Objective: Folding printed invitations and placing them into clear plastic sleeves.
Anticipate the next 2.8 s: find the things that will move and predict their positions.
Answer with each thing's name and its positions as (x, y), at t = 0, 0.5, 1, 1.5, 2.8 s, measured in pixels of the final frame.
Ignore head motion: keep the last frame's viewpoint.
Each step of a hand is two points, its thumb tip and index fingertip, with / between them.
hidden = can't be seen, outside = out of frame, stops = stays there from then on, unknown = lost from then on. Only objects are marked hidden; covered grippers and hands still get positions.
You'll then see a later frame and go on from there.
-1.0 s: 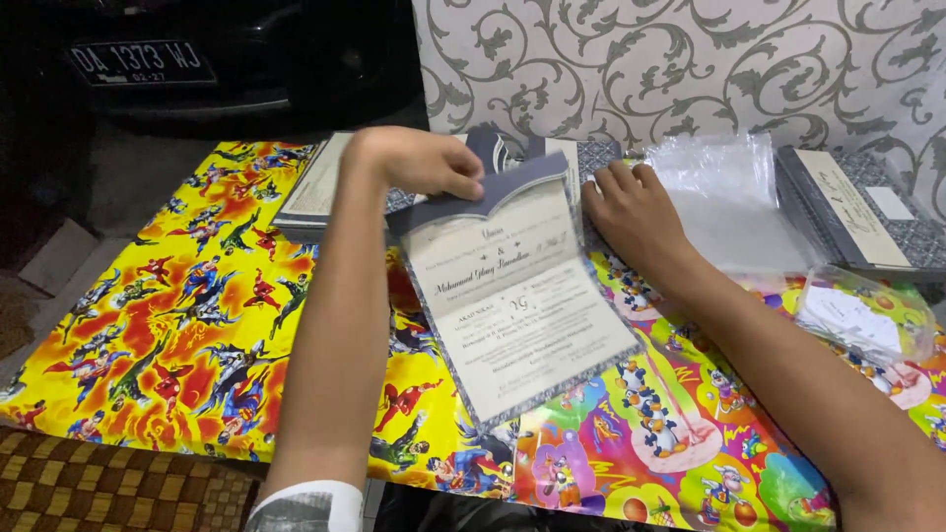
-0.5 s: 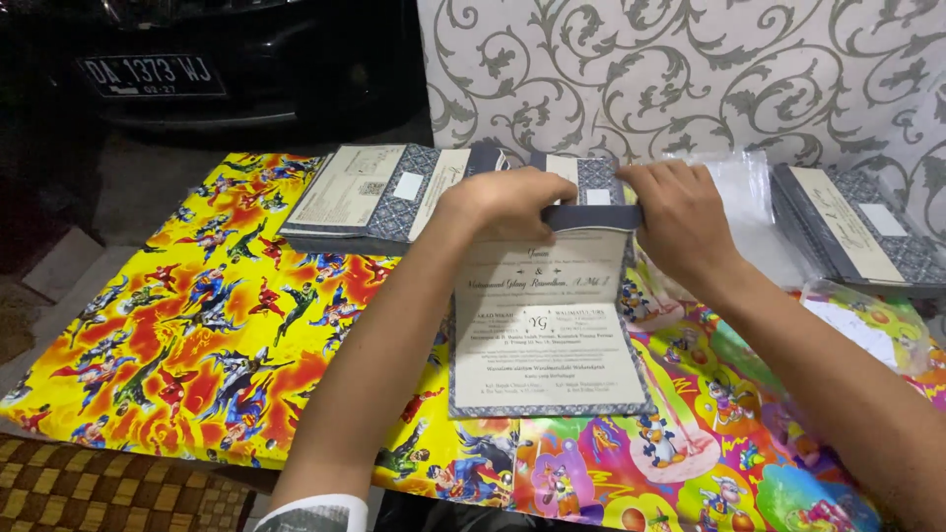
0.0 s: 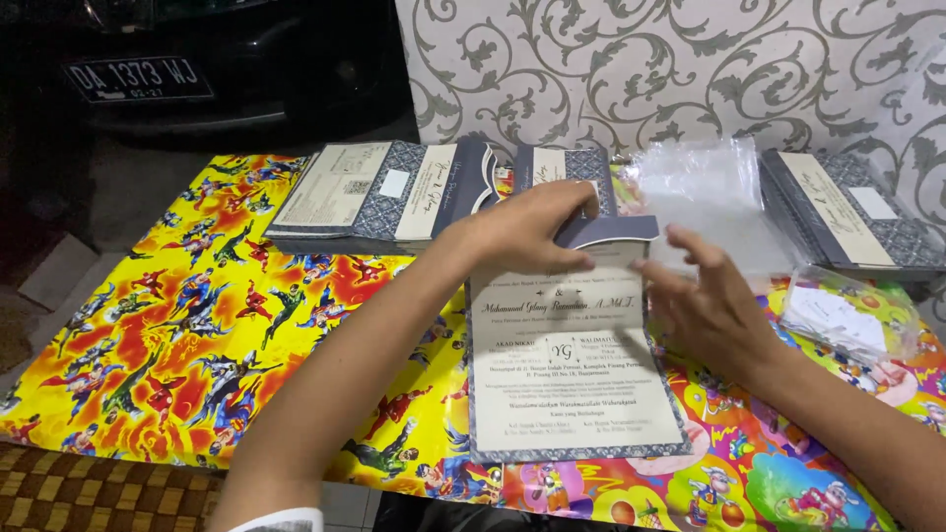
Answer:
cream and navy printed invitation: (569, 337) (531, 392) (548, 392) (550, 347) (564, 348)
left hand: (590, 265)/(588, 226) (523, 273)/(558, 259) (524, 282)/(555, 264) (547, 289)/(563, 264) (549, 397)/(558, 344)
right hand: (651, 286)/(644, 270) (616, 408)/(598, 362) (613, 504)/(545, 476) (649, 380)/(615, 365) (582, 416)/(570, 380)

